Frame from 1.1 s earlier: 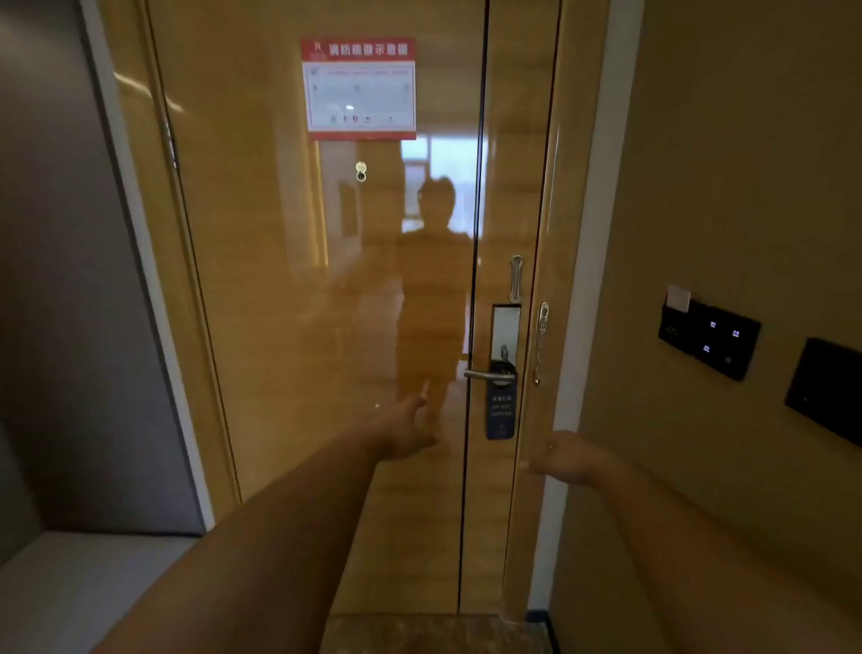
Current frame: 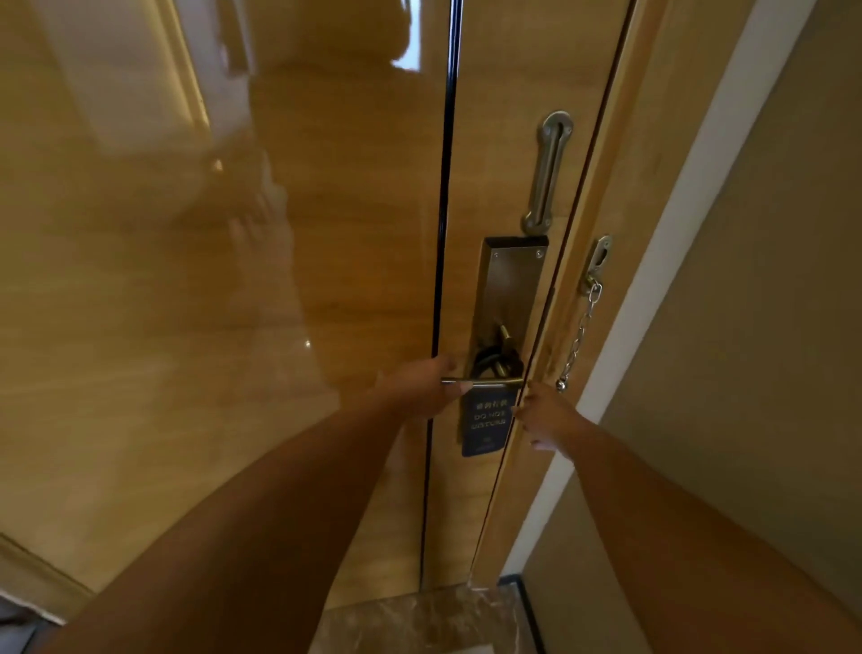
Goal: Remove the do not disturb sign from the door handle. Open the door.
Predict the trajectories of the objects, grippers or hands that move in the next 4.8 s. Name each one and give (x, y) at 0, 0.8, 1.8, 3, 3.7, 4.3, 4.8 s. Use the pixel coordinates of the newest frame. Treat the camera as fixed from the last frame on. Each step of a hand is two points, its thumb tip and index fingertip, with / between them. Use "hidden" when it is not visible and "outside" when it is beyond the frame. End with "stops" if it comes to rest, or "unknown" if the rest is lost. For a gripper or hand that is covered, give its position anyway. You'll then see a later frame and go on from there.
black do not disturb sign: (489, 417) (499, 469) (624, 519) (671, 598) outside hidden hidden
glossy wooden door: (310, 283) (310, 283) (368, 289) (275, 459) outside hidden hidden
left hand: (468, 384)/(461, 374) (451, 387)/(456, 377) (502, 373)/(500, 386) (559, 645)/outside unknown
right hand: (513, 410)/(517, 394) (495, 406)/(506, 402) (582, 409)/(592, 445) (682, 474)/(648, 489) outside unknown

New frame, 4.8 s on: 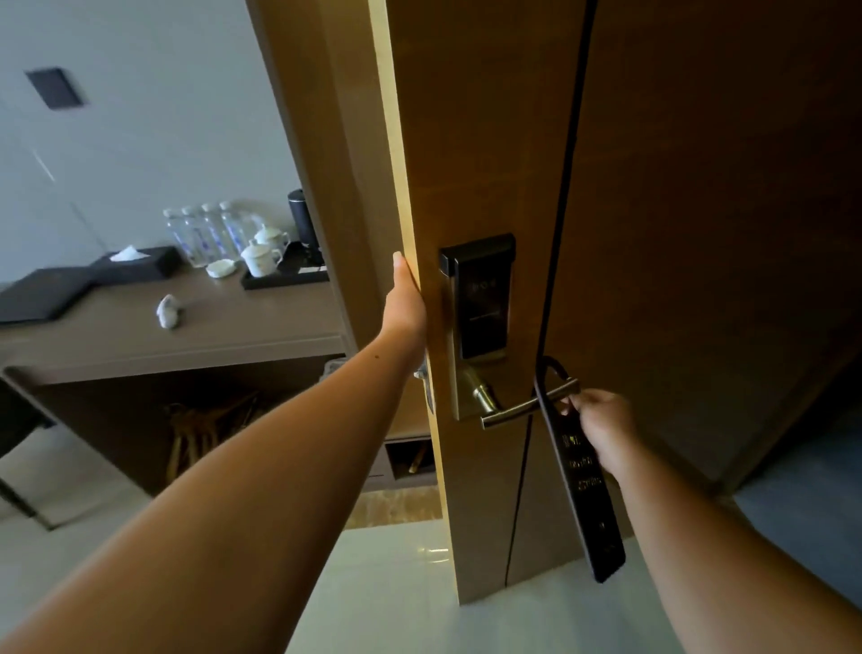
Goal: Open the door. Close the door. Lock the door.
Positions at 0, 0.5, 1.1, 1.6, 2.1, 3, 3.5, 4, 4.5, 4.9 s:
black do not disturb sign: (583, 475) (500, 480) (477, 460) (477, 460) (477, 460) hidden hidden hidden hidden hidden
glossy wooden door: (599, 270) (585, 273) (607, 288) (660, 321) outside outside outside outside outside outside
left hand: (398, 249)/(423, 280) (394, 246)/(416, 274) (405, 264)/(439, 287) (452, 326)/(473, 377) (633, 488)/(644, 485) outside unknown
right hand: (568, 388)/(558, 403) (503, 414)/(503, 424) (514, 430)/(519, 427) (594, 523)/(597, 495) outside unknown

